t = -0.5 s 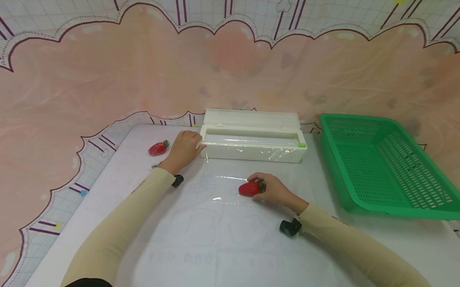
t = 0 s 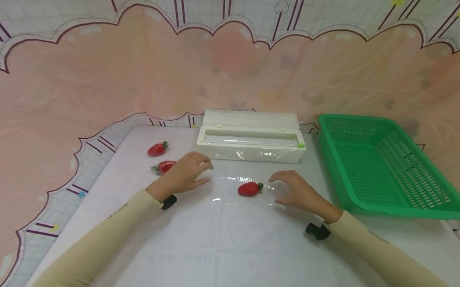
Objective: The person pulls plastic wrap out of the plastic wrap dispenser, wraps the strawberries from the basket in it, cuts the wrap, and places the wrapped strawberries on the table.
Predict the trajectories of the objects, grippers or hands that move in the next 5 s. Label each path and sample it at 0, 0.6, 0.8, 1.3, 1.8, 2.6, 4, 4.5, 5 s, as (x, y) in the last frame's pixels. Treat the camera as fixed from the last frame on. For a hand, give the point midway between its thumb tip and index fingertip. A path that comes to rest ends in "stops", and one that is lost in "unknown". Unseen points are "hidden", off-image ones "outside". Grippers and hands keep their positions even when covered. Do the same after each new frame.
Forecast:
red strawberry: (249, 189) (249, 189) (249, 189) (249, 189) (249, 189) (250, 186) (254, 176) (252, 171) (251, 166)
clear plastic wrap sheet: (243, 183) (244, 184) (244, 184) (247, 178) (245, 177) (248, 173) (251, 166) (250, 166) (249, 163)
left hand: (206, 173) (198, 198) (200, 194) (202, 177) (200, 177) (242, 187) (247, 175) (246, 169) (242, 166)
right hand: (267, 192) (285, 209) (285, 204) (284, 184) (279, 188) (247, 188) (250, 172) (251, 172) (256, 163)

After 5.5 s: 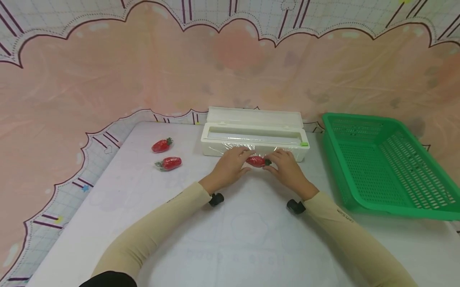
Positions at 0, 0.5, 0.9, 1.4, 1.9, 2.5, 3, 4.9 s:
left hand: (248, 160) (248, 155) (243, 158) (241, 161) (258, 153) (296, 144) (293, 142) (224, 147)
right hand: (259, 164) (256, 158) (256, 158) (252, 163) (285, 142) (289, 144) (288, 145) (272, 146)

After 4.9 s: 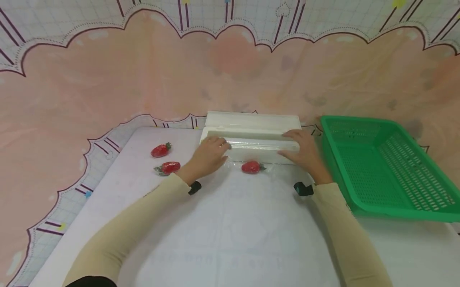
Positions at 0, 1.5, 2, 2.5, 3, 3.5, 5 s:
red strawberry: (252, 167) (253, 174) (253, 183) (254, 182) (253, 181) (252, 180) (253, 176)
clear plastic wrap sheet: (253, 163) (252, 173) (253, 182) (253, 182) stops
left hand: (223, 151) (245, 177) (248, 184) (246, 184) (246, 182) stops
right hand: (270, 149) (252, 179) (253, 185) (252, 184) (252, 182) (251, 181) (256, 177)

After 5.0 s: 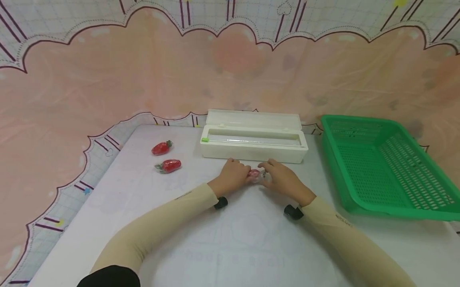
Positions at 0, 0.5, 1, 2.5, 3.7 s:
left hand: (246, 178) (239, 168) (245, 171) (240, 172) unknown

